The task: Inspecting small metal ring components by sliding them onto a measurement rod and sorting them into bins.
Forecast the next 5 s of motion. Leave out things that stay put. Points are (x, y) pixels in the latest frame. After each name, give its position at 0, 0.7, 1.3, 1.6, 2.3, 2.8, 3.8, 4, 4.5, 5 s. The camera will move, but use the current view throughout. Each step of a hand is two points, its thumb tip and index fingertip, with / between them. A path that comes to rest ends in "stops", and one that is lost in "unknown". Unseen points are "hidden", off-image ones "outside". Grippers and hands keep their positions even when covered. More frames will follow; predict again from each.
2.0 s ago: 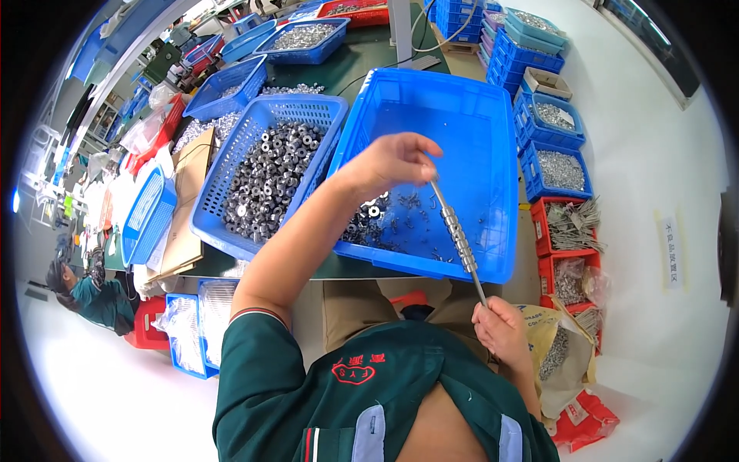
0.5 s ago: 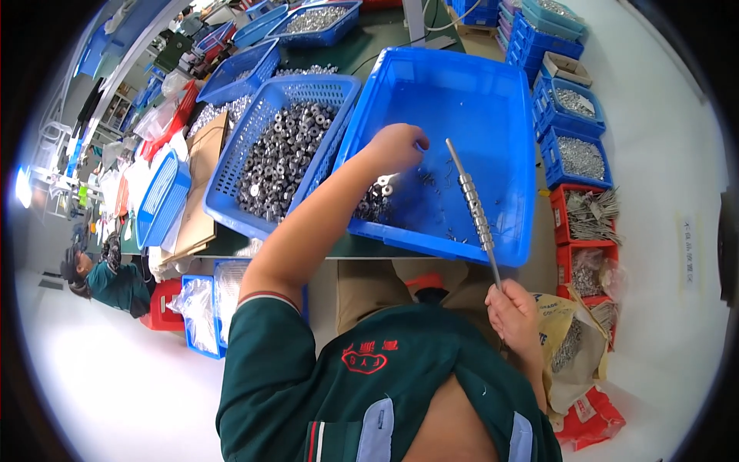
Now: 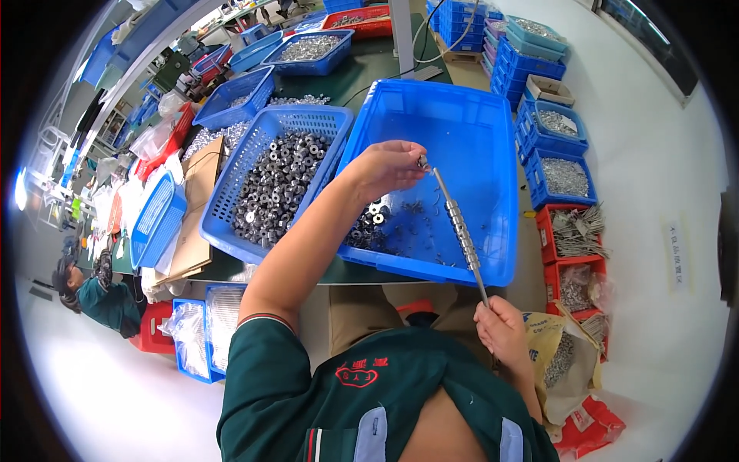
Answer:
small metal ring: (424, 163) (429, 156) (441, 182) (449, 191) (452, 194) (444, 199) (440, 193) (451, 195) (448, 193) (444, 197)
small metal ring: hidden hidden hidden hidden hidden (425, 165) (437, 187) (447, 189) (444, 187) (441, 190)
left hand: (418, 155)/(420, 153) (421, 150)/(430, 151) (437, 176)/(441, 162) (432, 173)/(435, 160) (380, 193)/(383, 191) (421, 157)/(428, 159) (407, 171)/(409, 167) (390, 204)/(397, 201) (390, 206)/(395, 196) (424, 179)/(427, 163)

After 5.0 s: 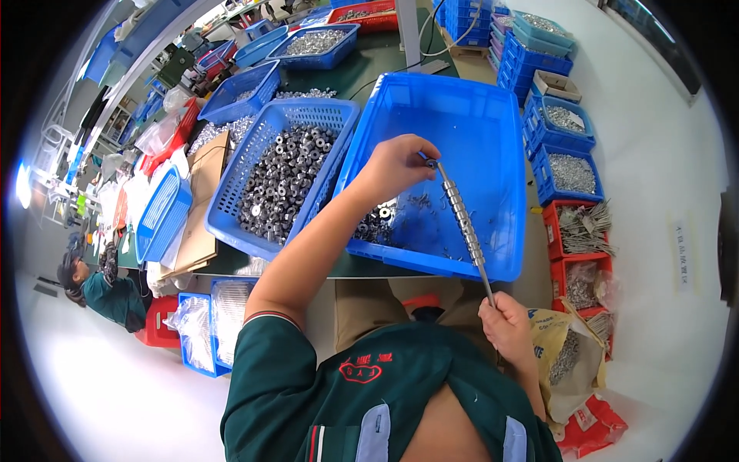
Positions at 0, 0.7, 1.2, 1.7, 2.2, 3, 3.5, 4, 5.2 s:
long metal rod: (476, 252) (472, 258) (465, 259) (462, 252) (452, 244) (313, 223) (360, 230) (489, 231) (474, 249)
stack of metal rings: (466, 228) (461, 231) (454, 228) (448, 219) (435, 214) (269, 193) hidden hidden hidden
small metal ring: (450, 191) (445, 192) (438, 187) (428, 177) (418, 169) hidden hidden hidden hidden
small metal ring: (448, 184) (441, 185) (434, 180) (424, 170) (414, 161) hidden hidden hidden hidden
small metal ring: (430, 162) (430, 167) (423, 160) (414, 147) (407, 153) hidden hidden hidden hidden
left hand: (431, 173)/(434, 156) (433, 159)/(435, 153) (428, 153)/(430, 138) (401, 137)/(421, 136) (402, 145)/(418, 143) (318, 203)/(315, 193) (301, 215)/(297, 207) (355, 185)/(363, 174) (419, 161)/(426, 160)
right hand: (483, 307)/(485, 317) (478, 309)/(482, 319) (471, 310)/(472, 320) (475, 306)/(472, 319) (465, 300)/(462, 313) (310, 240)/(316, 247) (416, 286)/(424, 295) (494, 294)/(494, 298) (481, 307)/(482, 314)

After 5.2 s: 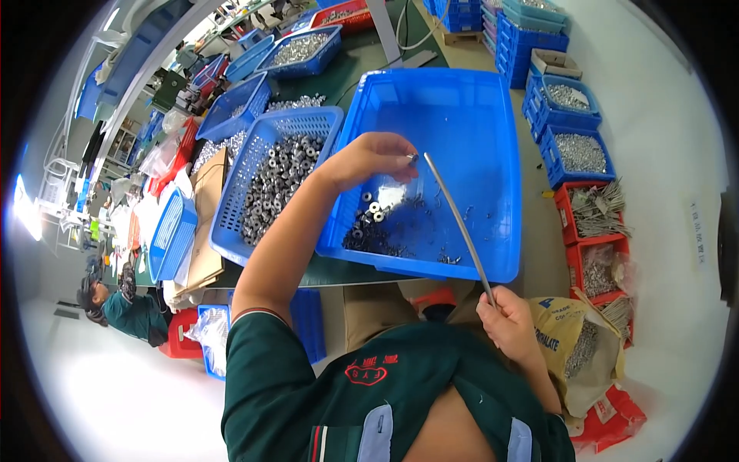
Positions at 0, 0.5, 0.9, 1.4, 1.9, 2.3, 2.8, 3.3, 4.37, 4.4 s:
small metal ring: (412, 158) (413, 157) (409, 156) (458, 221) (469, 235) (468, 234) (461, 236) (458, 229) (473, 223) (474, 225)
small metal ring: hidden hidden hidden hidden hidden hidden (421, 138) (424, 141) (470, 214) (471, 216)
left hand: (406, 160)/(415, 157) (406, 157)/(416, 154) (405, 162)/(413, 158) (435, 224)/(448, 212) (364, 192)/(368, 190) (371, 193)/(382, 184) (416, 140)/(423, 135) (415, 139)/(422, 139) (400, 177)/(400, 167) (394, 179)/(396, 168)
right hand: (481, 307)/(483, 313) (485, 310)/(483, 318) (481, 318)/(480, 321) (476, 299)/(468, 301) (484, 302)/(479, 310) (480, 303)/(477, 311) (474, 304)/(472, 312) (469, 300)/(467, 307) (483, 293)/(479, 304) (483, 293)/(479, 304)

